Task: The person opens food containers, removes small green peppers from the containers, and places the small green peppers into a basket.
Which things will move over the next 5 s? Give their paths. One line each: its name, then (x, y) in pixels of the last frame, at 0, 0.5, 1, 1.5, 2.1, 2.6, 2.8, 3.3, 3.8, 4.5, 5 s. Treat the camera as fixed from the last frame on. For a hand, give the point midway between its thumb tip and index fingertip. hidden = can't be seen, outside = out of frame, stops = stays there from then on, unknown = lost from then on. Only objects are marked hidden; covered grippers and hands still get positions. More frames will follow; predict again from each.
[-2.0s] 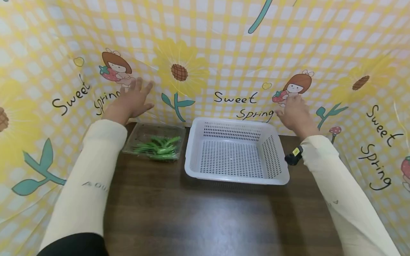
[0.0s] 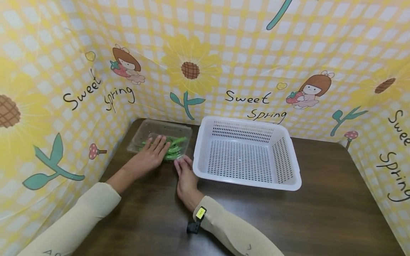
clear plastic clamshell container: (161, 139) (159, 140) (159, 142) (164, 147) (164, 142) (162, 142) (161, 142) (162, 142) (162, 142) (167, 146) (160, 146)
left hand: (156, 148) (155, 149) (165, 149) (149, 145) (150, 150) (155, 151) (156, 154) (156, 156) (153, 155) (141, 143) (110, 142)
right hand: (176, 157) (175, 156) (174, 155) (174, 154) (167, 157) (169, 159) (168, 160) (169, 161) (169, 160) (172, 164) (174, 165)

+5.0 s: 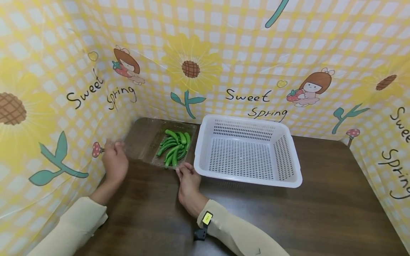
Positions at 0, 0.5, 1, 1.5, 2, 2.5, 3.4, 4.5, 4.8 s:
small green pepper: (172, 134) (172, 134) (172, 134) (172, 134) (172, 134) (180, 137) (217, 114) (259, 139) (268, 144)
left hand: (113, 140) (124, 155) (148, 146) (163, 137) (165, 134) (170, 135) (205, 113) unknown
right hand: (176, 164) (170, 173) (220, 176) (276, 176) (280, 183) stops

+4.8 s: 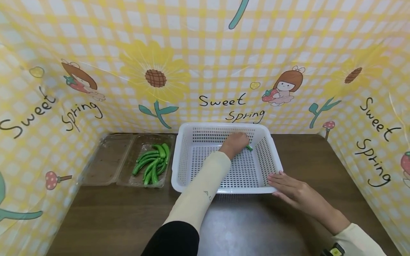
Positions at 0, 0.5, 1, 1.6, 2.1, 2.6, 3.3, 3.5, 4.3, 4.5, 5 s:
small green pepper: (249, 147) (250, 147) (237, 149) stops
small green pepper: (161, 151) (161, 151) (161, 151) (161, 151) (163, 152) (163, 142) (205, 124) (218, 127) (250, 142) (253, 145) (254, 151)
left hand: (235, 145) (235, 145) (206, 124) (154, 146) (154, 148) (155, 141) (194, 125) (206, 128) (240, 139) (243, 143) (244, 150)

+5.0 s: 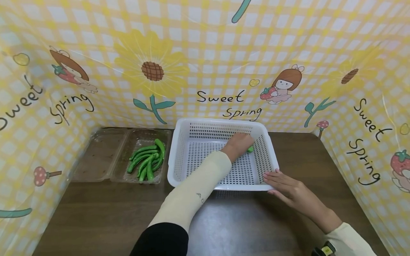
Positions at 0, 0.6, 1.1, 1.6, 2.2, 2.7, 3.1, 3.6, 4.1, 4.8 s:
small green pepper: (250, 149) (248, 149) (236, 144) stops
small green pepper: (160, 146) (160, 146) (160, 146) (160, 146) (162, 148) (162, 145) (163, 123) (214, 122) (250, 136) (249, 153)
left hand: (240, 148) (238, 148) (223, 130) (163, 129) (155, 145) (154, 141) (156, 123) (201, 124) (235, 134) (240, 150)

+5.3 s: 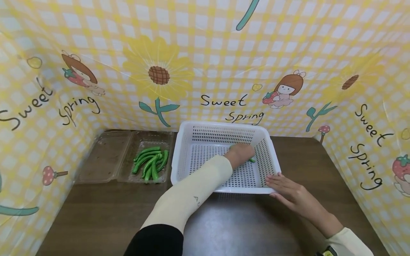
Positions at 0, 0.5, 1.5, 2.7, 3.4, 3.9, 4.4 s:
small green pepper: (251, 159) (251, 157) (240, 155) stops
small green pepper: (147, 150) (147, 150) (147, 150) (160, 133) (205, 121) (234, 134) (257, 151)

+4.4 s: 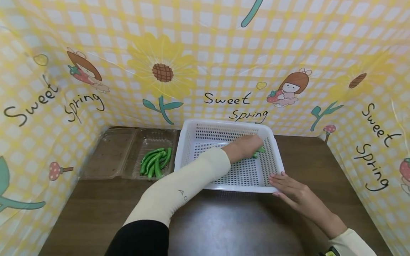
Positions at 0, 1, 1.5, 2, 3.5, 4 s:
small green pepper: (261, 150) (256, 160) (246, 158) stops
small green pepper: (152, 152) (152, 152) (152, 152) (152, 152) (190, 120) (231, 132)
left hand: (248, 152) (244, 161) (214, 131) unknown

